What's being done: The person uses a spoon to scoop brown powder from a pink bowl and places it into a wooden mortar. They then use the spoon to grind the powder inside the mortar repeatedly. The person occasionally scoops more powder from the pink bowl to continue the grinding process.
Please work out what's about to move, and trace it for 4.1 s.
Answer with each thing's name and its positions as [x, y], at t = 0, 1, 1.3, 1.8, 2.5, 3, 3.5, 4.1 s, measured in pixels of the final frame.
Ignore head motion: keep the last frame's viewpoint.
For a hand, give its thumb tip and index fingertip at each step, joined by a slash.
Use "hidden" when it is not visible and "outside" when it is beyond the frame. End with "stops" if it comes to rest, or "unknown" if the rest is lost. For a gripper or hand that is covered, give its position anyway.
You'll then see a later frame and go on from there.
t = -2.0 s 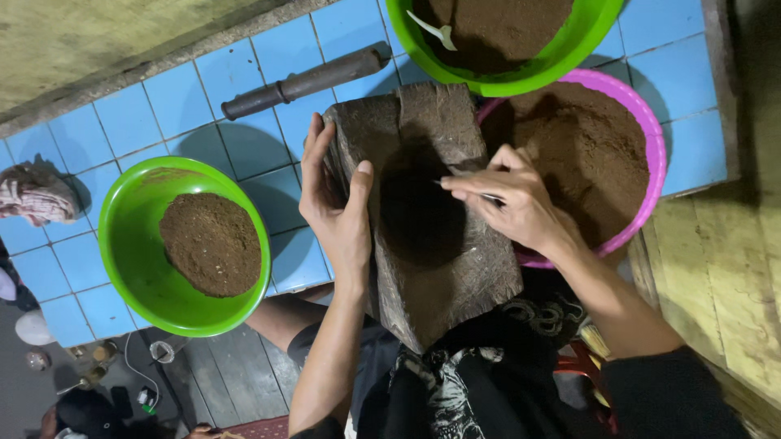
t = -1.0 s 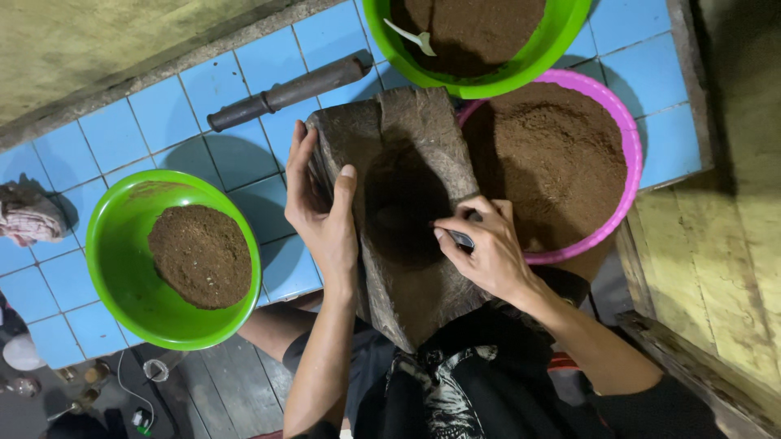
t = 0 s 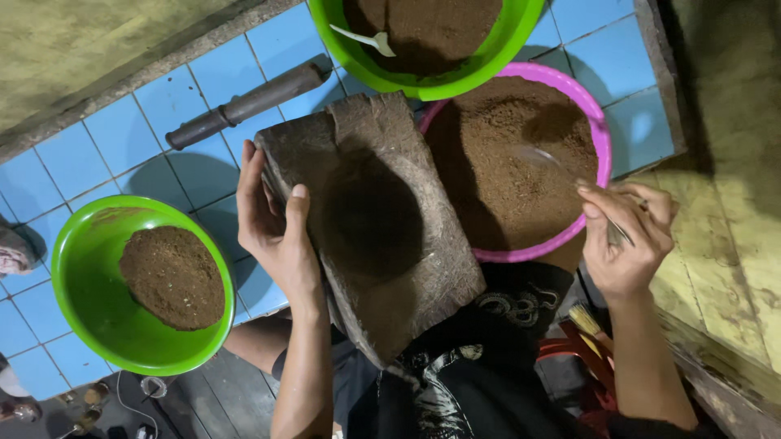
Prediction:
metal spoon: [578, 185] [416, 246] [403, 248] [411, 232] [398, 200] [406, 213] [410, 214] [407, 227]
right hand: [585, 198]/[587, 189] [402, 252]/[405, 243] [394, 257]/[391, 255] [407, 239]/[403, 230] [390, 205]/[377, 198] [401, 219]/[386, 210] [412, 219]/[397, 211] [417, 231]/[411, 227]

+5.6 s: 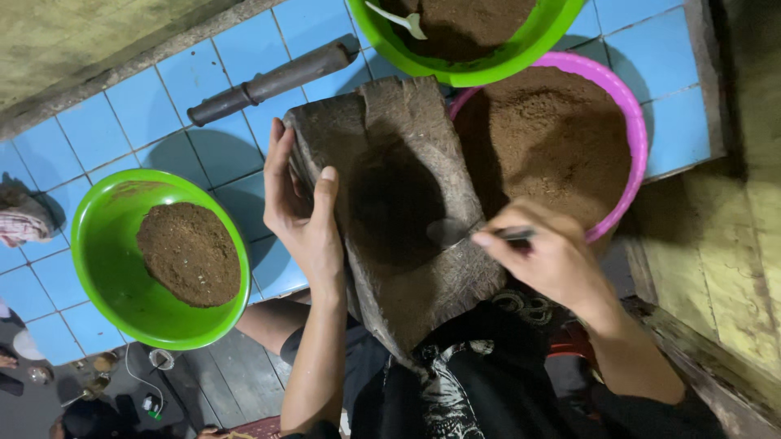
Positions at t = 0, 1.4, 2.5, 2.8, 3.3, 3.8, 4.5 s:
metal spoon: [480, 232] [450, 213] [434, 190] [434, 203] [433, 221] [451, 229] [564, 197]
right hand: [483, 241]/[489, 233] [456, 226]/[452, 222] [430, 195]/[415, 185] [434, 210]/[422, 203] [434, 230]/[429, 223] [466, 230]/[454, 229] [589, 211]/[588, 203]

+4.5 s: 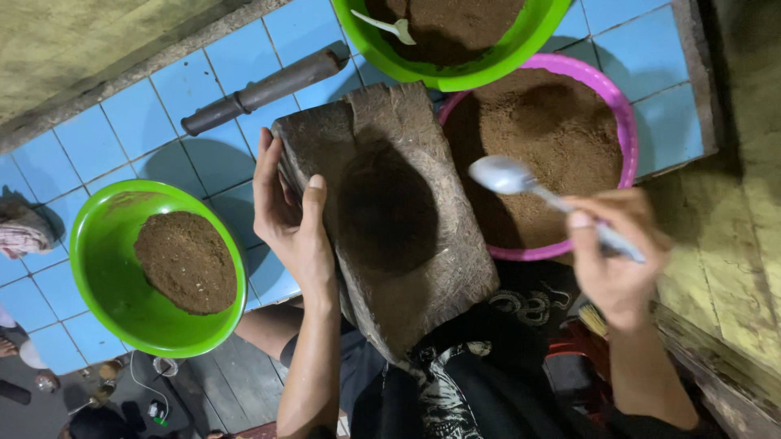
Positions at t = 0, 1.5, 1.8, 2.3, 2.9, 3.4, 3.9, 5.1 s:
metal spoon: [553, 201] [427, 196] [439, 208] [428, 227] [486, 208] [565, 205] [424, 229] [420, 223]
left hand: [317, 177]/[276, 143] [320, 178]/[276, 142] [321, 177]/[275, 144] [321, 177]/[275, 143] [323, 179]/[275, 144] [322, 179]/[274, 145] [333, 182]/[277, 144] [330, 181]/[276, 142]
right hand: [578, 215]/[576, 206] [410, 205]/[396, 196] [429, 214]/[413, 203] [423, 230]/[420, 227] [504, 202]/[496, 203] [592, 214]/[592, 216] [406, 231]/[415, 226] [407, 229]/[409, 220]

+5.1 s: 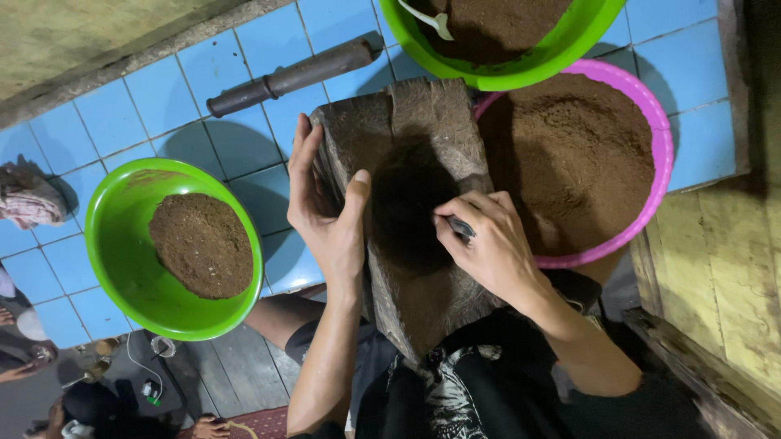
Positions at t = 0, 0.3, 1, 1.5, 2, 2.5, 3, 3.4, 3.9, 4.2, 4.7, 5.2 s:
wooden mortar: [411, 213] [415, 215] [415, 215] [414, 218] [420, 218] [418, 216] [367, 230] [326, 243] [350, 234] [344, 238] [343, 226] [343, 217]
metal spoon: [449, 221] [456, 204] [460, 228] [440, 243] [657, 202] [526, 223] [470, 256] [415, 277] [443, 283] [472, 254] [461, 175] [453, 140]
left hand: [368, 172]/[317, 128] [367, 172]/[318, 130] [368, 173]/[318, 129] [369, 175]/[317, 131] [360, 172]/[318, 134] [376, 198]/[313, 110] [327, 212]/[247, 140] [289, 215]/[213, 157] [235, 162]/[198, 119] [246, 163]/[234, 149] [233, 220]/[219, 212] [220, 228]/[221, 218]
right hand: [434, 226]/[437, 217] [444, 205]/[436, 196] [455, 233]/[450, 226] [441, 243]/[438, 245] [675, 215]/[673, 213] [548, 252]/[528, 224] [486, 297]/[472, 257] [431, 323]/[423, 279] [447, 334]/[454, 291] [482, 302]/[480, 257] [486, 199]/[467, 166] [477, 153]/[455, 128]

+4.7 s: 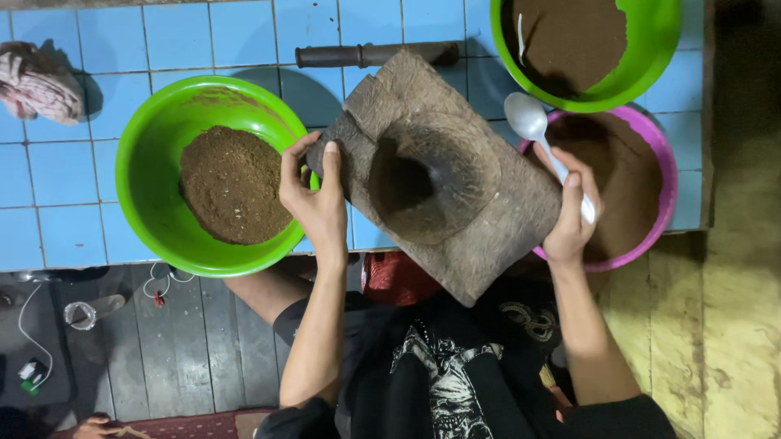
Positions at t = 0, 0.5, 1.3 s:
metal spoon: [550, 154] [547, 126] [533, 79]
left hand: [332, 145]/[319, 135] [320, 148]/[319, 141] [329, 204]/[320, 206]
right hand: [575, 173]/[553, 150] [572, 137]/[546, 119] [555, 84]/[534, 74]

